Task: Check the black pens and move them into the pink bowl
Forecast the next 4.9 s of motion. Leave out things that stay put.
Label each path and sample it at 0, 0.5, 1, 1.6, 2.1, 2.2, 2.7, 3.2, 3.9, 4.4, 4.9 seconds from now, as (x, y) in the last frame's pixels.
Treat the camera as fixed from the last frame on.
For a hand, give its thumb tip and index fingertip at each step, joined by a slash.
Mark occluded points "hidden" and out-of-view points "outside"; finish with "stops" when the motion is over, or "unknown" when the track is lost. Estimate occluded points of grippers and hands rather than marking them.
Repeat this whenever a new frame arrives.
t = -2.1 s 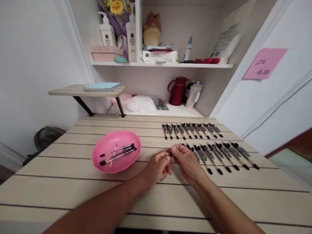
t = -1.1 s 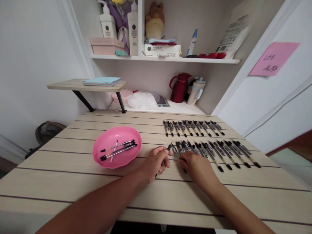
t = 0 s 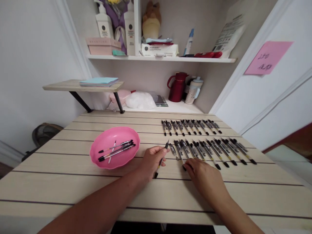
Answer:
black pen: (161, 161) (163, 165) (164, 167) (174, 161) (179, 160) (179, 160) (178, 159) (179, 157) (179, 152) (176, 152) (170, 158)
left hand: (168, 150)/(168, 154) (168, 153)/(168, 158) (168, 156)/(167, 153) (170, 148)/(169, 145) (170, 145)/(168, 142) (169, 145)/(168, 143) (170, 156)/(171, 157) (171, 157)/(171, 159) (173, 158)/(173, 161) (170, 159)/(172, 163) (169, 154)/(168, 148)
right hand: (188, 165)/(188, 169) (179, 158)/(181, 161) (181, 160)/(184, 165) (191, 179)/(191, 186) (191, 179)/(190, 185) (191, 179)/(191, 186) (191, 179)/(189, 184) (191, 179)/(190, 185) (185, 162)/(184, 164) (178, 160)/(178, 163) (178, 157)/(179, 162)

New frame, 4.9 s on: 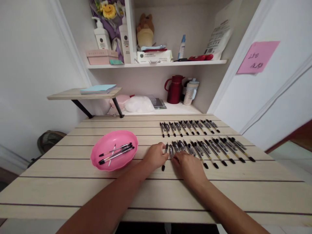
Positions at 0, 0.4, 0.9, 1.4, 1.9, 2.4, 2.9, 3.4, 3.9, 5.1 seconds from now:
black pen: (116, 150) (116, 150) (116, 150) (116, 150) (116, 150) (116, 150) (121, 149) (165, 146) (171, 150) (156, 151)
clear and black pen cap: hidden hidden hidden hidden hidden hidden hidden (173, 137) (177, 140) (156, 124)
left hand: (166, 155)/(166, 150) (168, 157)/(167, 151) (169, 156)/(169, 153) (170, 155)/(169, 150) (168, 155)/(168, 151) (168, 151)/(167, 146) (117, 155)/(119, 154) (165, 149)/(163, 148) (173, 153)/(176, 156) (158, 143)/(160, 143)
right hand: (175, 158)/(177, 162) (174, 157)/(177, 161) (182, 166)/(184, 171) (181, 170)/(182, 175) (169, 170)/(172, 172) (172, 171)/(176, 175) (171, 173)/(175, 177) (170, 143)/(166, 142) (173, 137)/(171, 142) (157, 128)/(158, 126)

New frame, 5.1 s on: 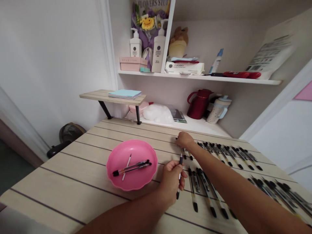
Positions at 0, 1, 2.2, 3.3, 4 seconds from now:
right hand: (178, 143)/(178, 141) (183, 153)/(186, 160) (183, 155)/(182, 159) (183, 148)/(185, 148) (180, 149)/(181, 150)

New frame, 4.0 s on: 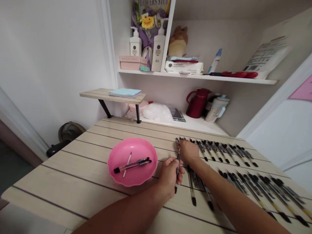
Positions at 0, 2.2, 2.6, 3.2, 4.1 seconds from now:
black pen: (177, 172) (173, 144) (174, 144) stops
black pen: (133, 166) (133, 166) (133, 166) hidden (138, 173)
left hand: (179, 160)/(181, 164) (175, 138)/(171, 137) unknown
right hand: (179, 147)/(180, 147) (205, 184)/(202, 189) (207, 183)/(203, 187) (207, 182)/(204, 186) (203, 190)/(200, 190)

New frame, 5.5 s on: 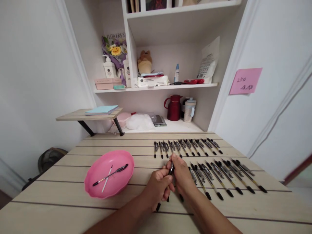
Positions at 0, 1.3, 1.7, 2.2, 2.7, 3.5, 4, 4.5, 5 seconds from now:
black pen: (165, 189) (145, 169) (146, 169) (147, 172) (146, 171) (145, 171) (146, 171) (145, 171) (144, 169)
clear and black pen cap: (172, 168) hidden (148, 146) stops
left hand: (175, 176)/(176, 177) (149, 158)/(151, 159) (149, 158)/(152, 159) (153, 159)/(154, 162) (151, 159)/(154, 163) (150, 158)/(153, 161) (151, 160)/(154, 163) (148, 159)/(152, 161) (148, 158)/(152, 162)
right hand: (173, 154)/(170, 162) (150, 146)/(150, 143) (150, 142)/(152, 148) (149, 151)/(153, 155) (146, 151)/(151, 156) (146, 152)/(148, 155) (152, 143)/(152, 144) unknown

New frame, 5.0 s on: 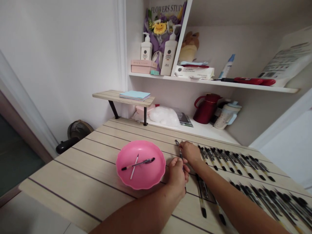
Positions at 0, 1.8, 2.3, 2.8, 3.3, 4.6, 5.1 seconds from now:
black pen: (183, 171) (178, 148) (176, 146) (177, 146) (178, 146) (179, 148) (179, 148)
black pen: (138, 164) (138, 164) (138, 164) (138, 164) (138, 164) (143, 162) (208, 206)
left hand: (182, 158)/(185, 162) (179, 158)/(176, 151) (178, 158)/(177, 152) (178, 158)/(177, 152) (179, 158)/(178, 152) (143, 164)/(145, 164) (209, 209)/(209, 210)
right hand: (181, 148)/(180, 149) (181, 155)/(181, 155) (180, 151)/(179, 150) (181, 151)/(179, 150) (181, 151)/(180, 151) (213, 215)/(209, 218) (214, 198)/(205, 197)

